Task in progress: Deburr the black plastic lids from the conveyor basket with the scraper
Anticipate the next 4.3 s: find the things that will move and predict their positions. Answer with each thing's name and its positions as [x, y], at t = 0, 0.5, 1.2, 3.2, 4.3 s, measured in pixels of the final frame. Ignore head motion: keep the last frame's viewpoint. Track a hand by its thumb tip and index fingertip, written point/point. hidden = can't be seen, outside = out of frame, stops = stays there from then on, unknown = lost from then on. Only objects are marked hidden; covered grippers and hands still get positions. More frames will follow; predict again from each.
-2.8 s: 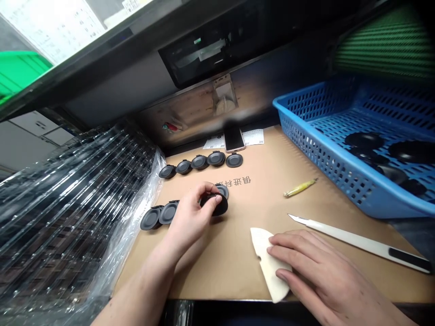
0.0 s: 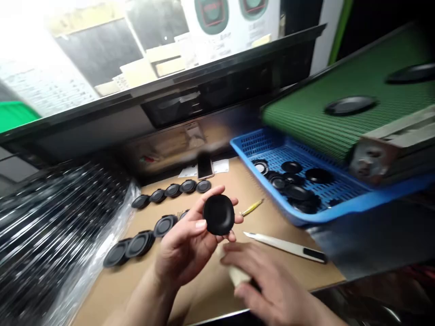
cream wedge-shaped scraper: [237, 272] [227, 290] outside outside outside
black plastic lid: [219, 215] [201, 307] [176, 297] [187, 297] outside
left hand: [208, 217]/[224, 191] [191, 275]/[213, 255] [167, 265]/[182, 261] [162, 264]/[197, 281] [150, 289]/[199, 297]
right hand: [235, 293]/[222, 264] [214, 296]/[211, 285] outside/[187, 323] outside outside

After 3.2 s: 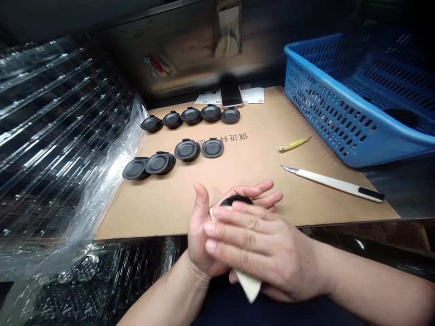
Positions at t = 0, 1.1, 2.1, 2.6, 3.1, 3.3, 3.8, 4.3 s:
cream wedge-shaped scraper: [241, 267] [280, 261] [273, 228] [259, 204] [326, 186] [295, 228] [292, 253] [283, 228]
black plastic lid: [236, 206] [232, 234] [229, 213] [233, 215] [230, 215] [234, 217] [233, 215] [233, 220]
left hand: [197, 176]/[250, 193] [193, 193]/[253, 208] [217, 182]/[247, 175] [229, 185]/[248, 180] [214, 191]/[255, 176] [231, 196]/[255, 178] [228, 193]/[254, 178] [233, 207]/[253, 177]
right hand: [245, 285]/[209, 257] [249, 245]/[229, 233] [255, 220]/[244, 200] [246, 205]/[240, 188] [284, 191]/[286, 166] [281, 219]/[259, 207] [281, 239]/[255, 227] [272, 226]/[251, 214]

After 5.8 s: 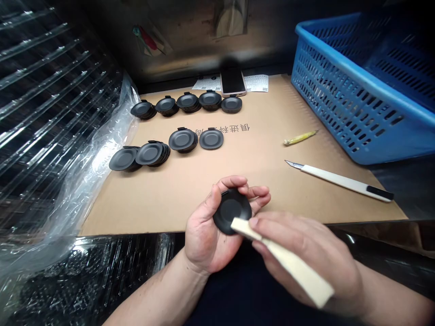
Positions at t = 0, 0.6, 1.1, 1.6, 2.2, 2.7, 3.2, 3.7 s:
cream wedge-shaped scraper: [284, 259] [289, 270] [330, 256] [336, 243] [335, 245] [332, 252] [272, 277] [300, 202]
black plastic lid: [232, 212] [234, 218] [236, 215] [237, 221] [236, 223] [237, 224] [242, 228] [212, 143]
left hand: [220, 180]/[242, 181] [220, 181]/[252, 173] [224, 178]/[254, 170] [206, 176]/[266, 173] [207, 180]/[267, 175] [230, 205]/[266, 175] [235, 201]/[254, 188] [211, 127]/[211, 129]
right hand: [265, 245]/[249, 224] [264, 247]/[246, 228] [300, 236]/[285, 230] [304, 228]/[294, 214] [297, 230]/[288, 213] [299, 232]/[288, 220] [277, 274]/[259, 268] [285, 203]/[277, 191]

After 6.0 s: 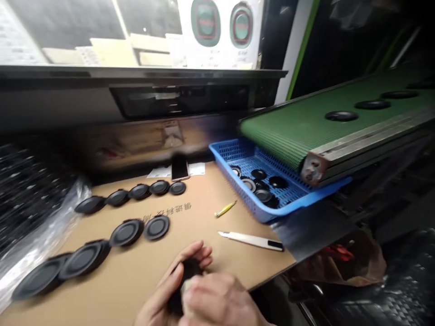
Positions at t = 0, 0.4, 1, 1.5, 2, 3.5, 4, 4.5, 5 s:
cream wedge-shaped scraper: [187, 292] outside outside outside outside outside [184, 300] outside outside
right hand: outside/[187, 315] outside outside outside outside outside/[170, 316] [174, 304]/[164, 287] outside outside

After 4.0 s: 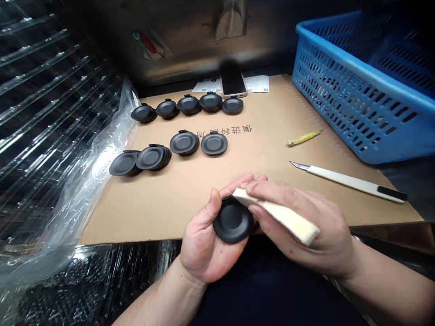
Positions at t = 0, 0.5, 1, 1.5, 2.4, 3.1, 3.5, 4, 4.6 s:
cream wedge-shaped scraper: [277, 214] [274, 295] [268, 302] [272, 303] [295, 282] [271, 288] [285, 271] [354, 250] [313, 208]
black plastic lid: [233, 220] [232, 224] [238, 229] [236, 225] [235, 225] [233, 233] [239, 228] [239, 230] [249, 223]
left hand: [219, 184]/[252, 178] [209, 186]/[258, 178] [229, 197]/[252, 216] [226, 193]/[245, 209] [225, 194]/[258, 184] [207, 192]/[259, 219] [231, 198]/[264, 201] [215, 191]/[259, 182] [263, 231]/[265, 177]
right hand: [257, 213]/[248, 194] [274, 290]/[254, 280] [259, 279]/[235, 274] [257, 279]/[232, 269] [285, 286]/[251, 250] [254, 282]/[231, 266] [277, 268]/[251, 243] [295, 231]/[302, 210] [294, 207]/[288, 192]

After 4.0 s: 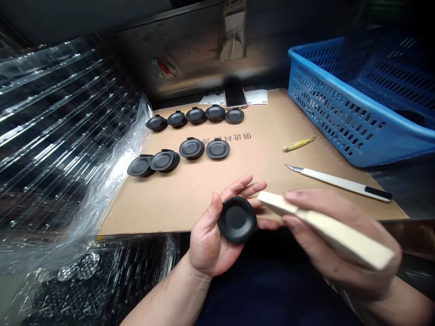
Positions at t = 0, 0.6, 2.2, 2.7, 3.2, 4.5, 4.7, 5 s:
cream wedge-shaped scraper: [325, 228] [300, 201] hidden hidden [311, 196] [292, 228] [322, 209] [291, 224]
black plastic lid: [237, 219] [244, 211] [217, 147] stops
black plastic lid: hidden hidden hidden [376, 106] [432, 72] [251, 218] [271, 216] [248, 215]
left hand: [217, 186]/[253, 178] [256, 217]/[253, 170] [361, 68]/[336, 74] [385, 116]/[377, 105] [389, 110]/outside [242, 208]/[265, 188] [271, 255]/[253, 184] [256, 241]/[230, 179]
right hand: [284, 220]/[284, 197] [285, 201]/[279, 187] unknown

